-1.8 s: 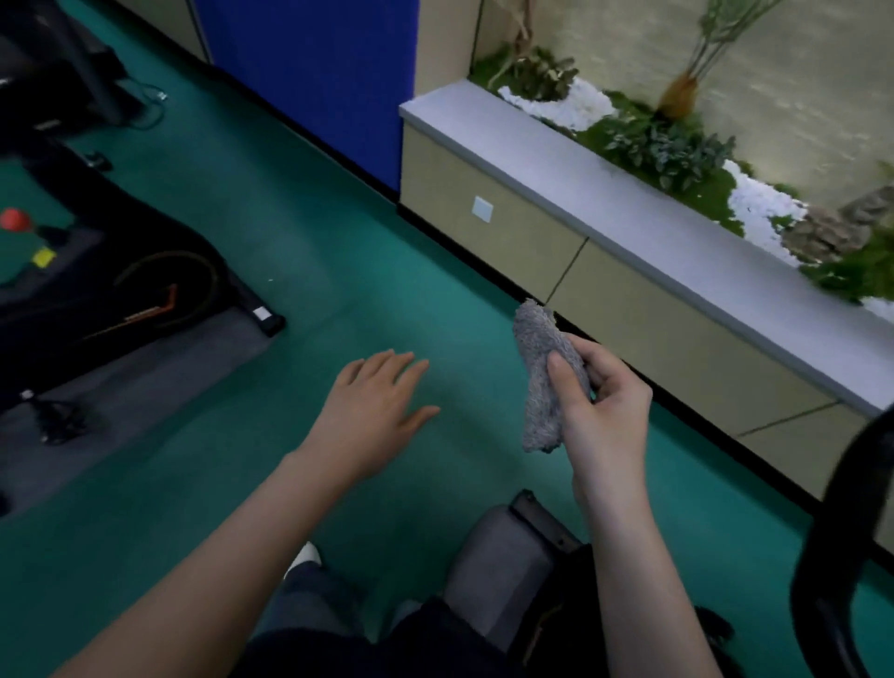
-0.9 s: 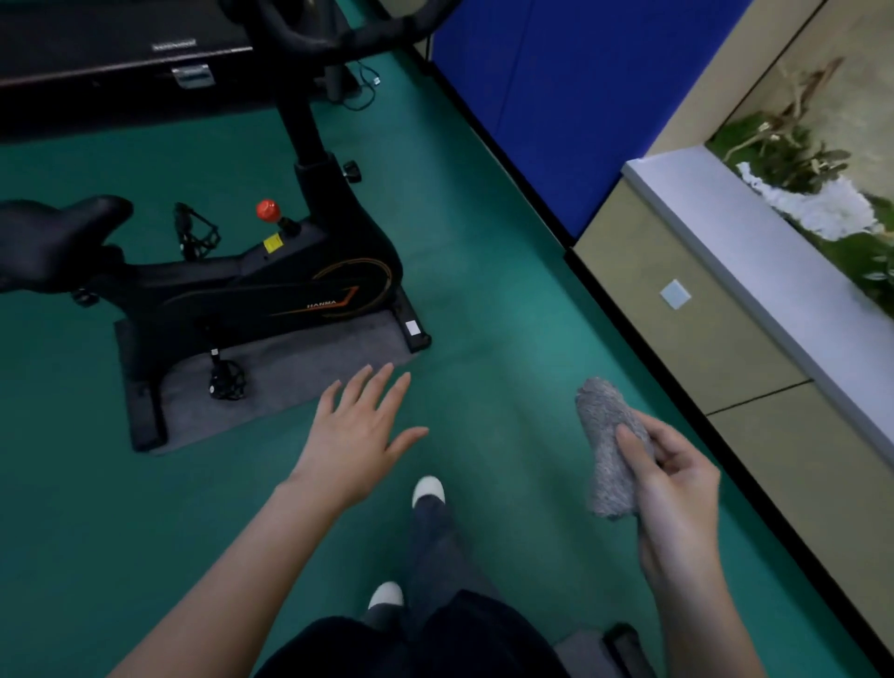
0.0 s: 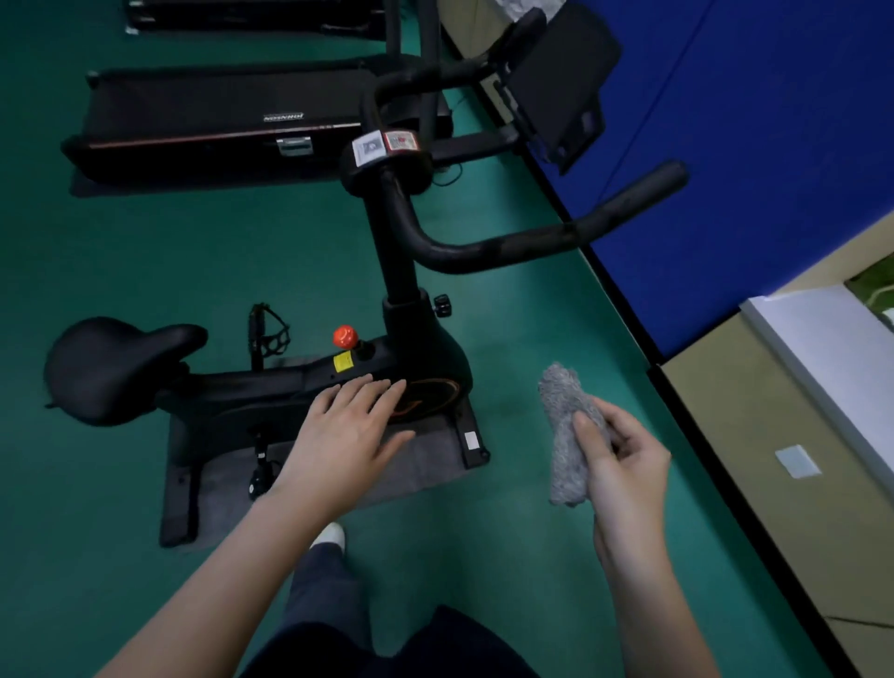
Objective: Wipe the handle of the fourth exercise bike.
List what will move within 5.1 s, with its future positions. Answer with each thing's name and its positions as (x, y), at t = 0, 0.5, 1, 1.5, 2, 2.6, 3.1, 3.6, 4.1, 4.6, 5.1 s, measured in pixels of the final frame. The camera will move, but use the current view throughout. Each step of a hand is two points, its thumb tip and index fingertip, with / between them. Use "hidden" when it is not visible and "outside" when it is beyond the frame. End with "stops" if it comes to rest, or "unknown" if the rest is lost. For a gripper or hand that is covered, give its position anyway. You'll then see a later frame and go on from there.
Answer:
grey cleaning cloth: (568, 433) (471, 334) (535, 250) (481, 213) (386, 167) (413, 209) (417, 217) (385, 167) (414, 219) (427, 211) (440, 238)
left hand: (411, 426)/(401, 372) (335, 294)/(337, 260) (375, 223)/(374, 178) (374, 211)/(384, 151) (347, 196)/(367, 136) (367, 203)/(388, 155) (372, 195)/(389, 153) (352, 191)/(387, 153) (372, 211)/(403, 163) (384, 209)/(399, 182) (385, 208)/(401, 183)
right hand: (575, 415)/(577, 398) (484, 324)/(481, 301) (548, 243)/(553, 225) (492, 209)/(497, 185) (384, 163)/(399, 153) (423, 198)/(429, 189) (430, 200)/(418, 193) (379, 174)/(388, 164) (415, 226)/(422, 210) (432, 204)/(440, 192) (453, 228)/(452, 219)

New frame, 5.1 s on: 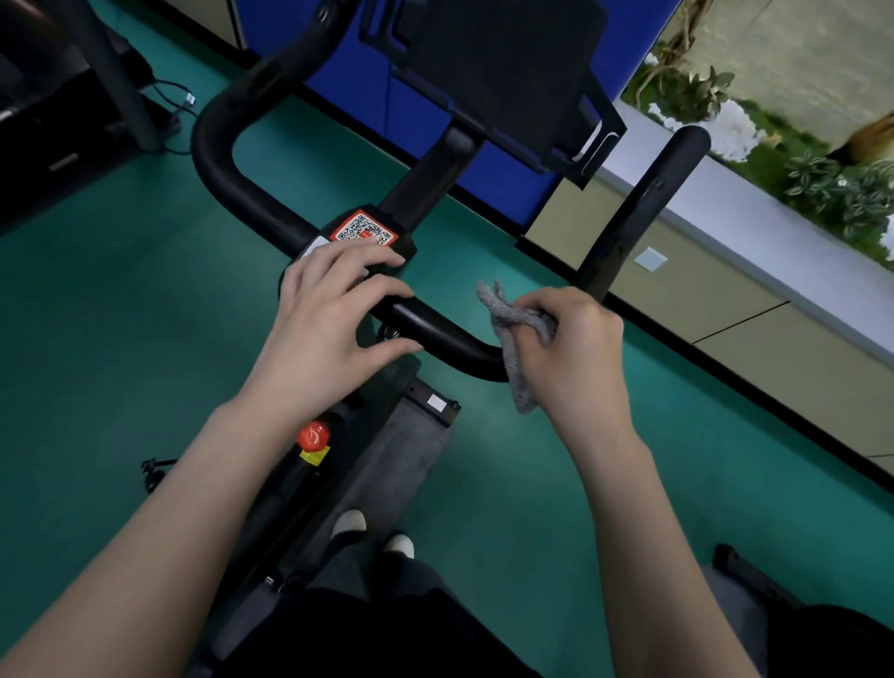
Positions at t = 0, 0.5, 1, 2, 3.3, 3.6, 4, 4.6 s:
grey cleaning cloth: (514, 340) (523, 353) (405, 360) (453, 374) (545, 333) (509, 344) (521, 339) (569, 303)
left hand: (422, 344)/(408, 295) (402, 351)/(404, 293) (364, 346)/(395, 273) (341, 333)/(386, 288) (470, 369)/(472, 339) (470, 371)/(463, 333) (472, 374)/(463, 338) (509, 360)/(491, 323)
right hand: (524, 322)/(511, 309) (531, 363)/(533, 337) (402, 365)/(424, 359) (456, 369)/(473, 376) (549, 320)/(551, 298) (488, 317)/(482, 311) (514, 314)/(503, 314) (587, 298)/(575, 278)

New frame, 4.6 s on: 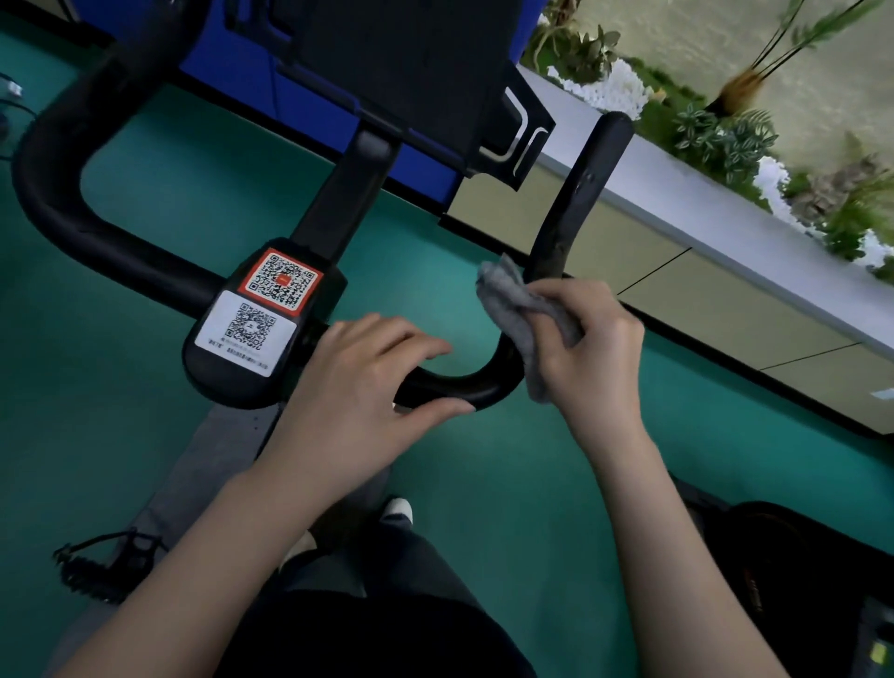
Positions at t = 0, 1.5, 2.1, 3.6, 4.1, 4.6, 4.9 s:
grey cleaning cloth: (522, 319) (576, 269) (553, 285) (549, 198) (607, 175) (586, 208) (625, 166)
left hand: (474, 400)/(445, 354) (548, 356)/(525, 322) (553, 356)/(519, 322) (553, 311)/(523, 279) (571, 285)/(548, 230) (565, 287)/(549, 235) (580, 259)/(562, 207)
right hand: (540, 311)/(525, 292) (577, 272)/(595, 259) (550, 285)/(550, 262) (556, 208)/(549, 186) (620, 184)/(621, 166) (599, 216)/(599, 204) (636, 165)/(642, 147)

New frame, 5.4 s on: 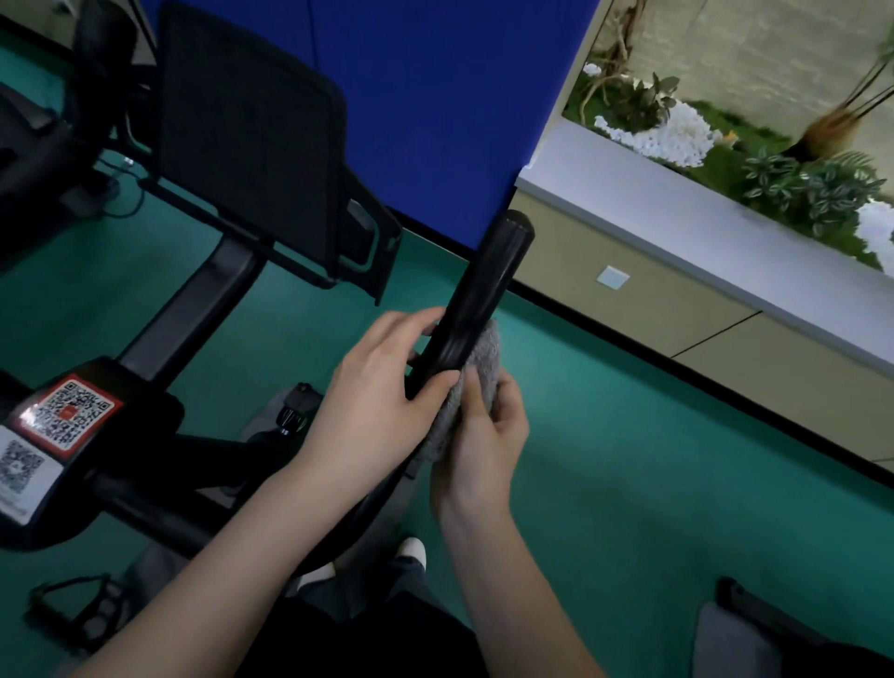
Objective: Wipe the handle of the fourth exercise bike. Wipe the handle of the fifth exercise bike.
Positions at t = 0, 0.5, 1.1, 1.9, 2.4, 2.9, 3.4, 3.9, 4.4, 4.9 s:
grey cleaning cloth: (468, 380) (475, 369) (527, 282) (515, 214) (451, 259) (407, 338) (401, 393) (509, 506) (712, 522) outside
left hand: (451, 373)/(456, 306) (451, 375)/(451, 310) (452, 375)/(453, 310) (453, 376)/(453, 311) (458, 382)/(445, 323) (411, 419)/(408, 383) (365, 447)/(368, 409) (398, 435)/(406, 396) (641, 494)/(632, 442) (704, 507)/(689, 448)
right hand: (463, 375)/(459, 367) (468, 332)/(458, 321) (532, 266)/(532, 254) (492, 193)/(487, 193) (467, 257)/(440, 254) (405, 335)/(393, 325) (392, 370)/(381, 349) (515, 472)/(507, 465) (708, 491)/(717, 482) outside

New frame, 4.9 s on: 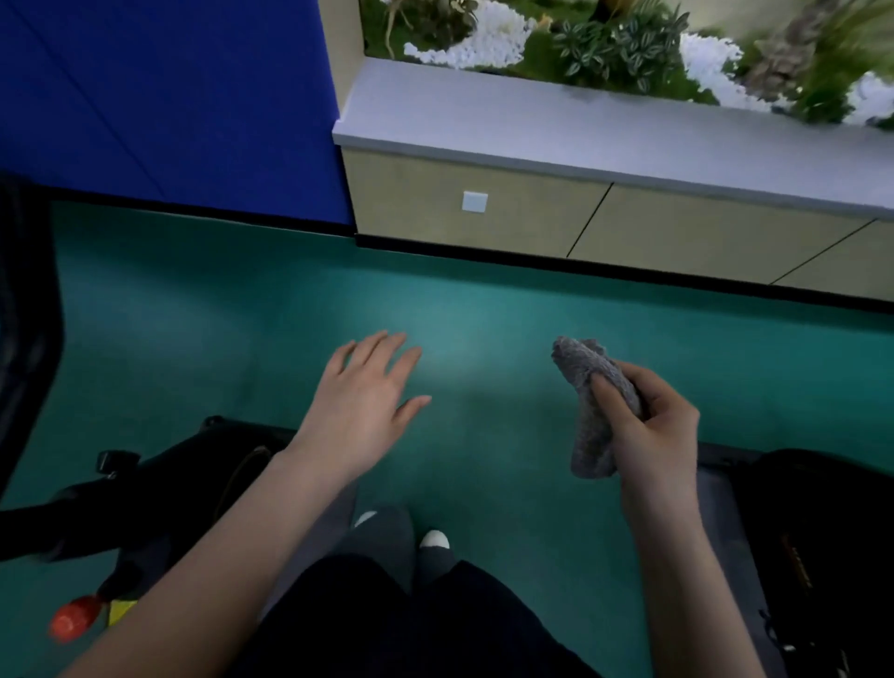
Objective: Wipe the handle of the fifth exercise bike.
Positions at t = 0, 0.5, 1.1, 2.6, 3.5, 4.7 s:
grey cleaning cloth: (592, 400) (521, 205) (431, 68) outside outside outside
left hand: (429, 394)/(415, 342) (406, 271)/(375, 227) (323, 181)/(282, 159) outside outside outside
right hand: (593, 376)/(590, 370) (518, 190)/(511, 177) (424, 56)/(417, 52) outside outside outside

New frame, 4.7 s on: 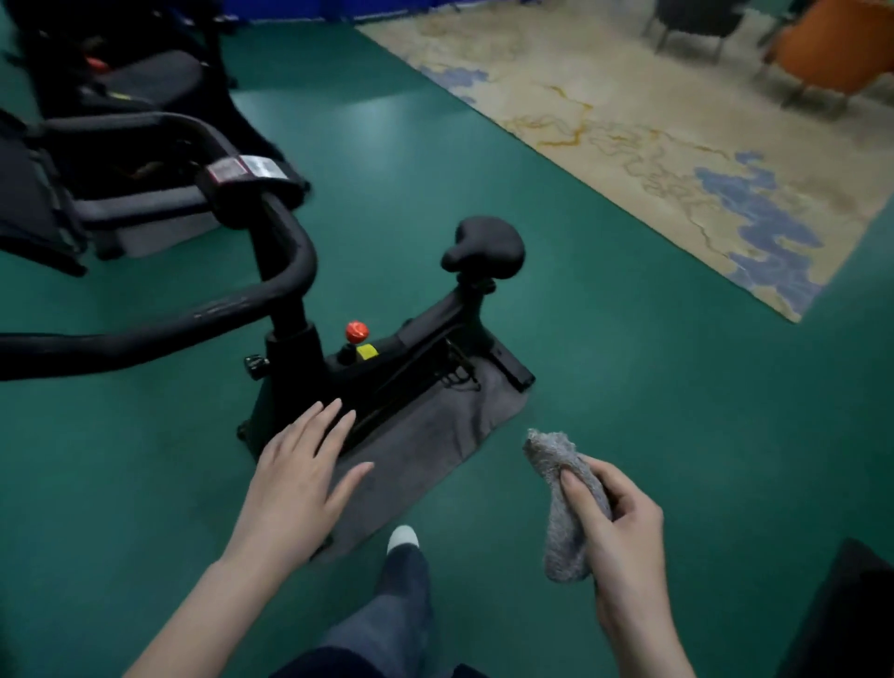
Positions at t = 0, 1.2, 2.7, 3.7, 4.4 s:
grey cleaning cloth: (567, 500) (266, 195) (290, 234) (309, 220) (312, 267)
left hand: (369, 460)/(347, 423) (313, 258)/(291, 264) (322, 256)/(293, 274) stops
right hand: (560, 477)/(559, 465) (279, 203)/(260, 194) (300, 233)/(284, 229) (311, 224)/(307, 211) (302, 270)/(291, 254)

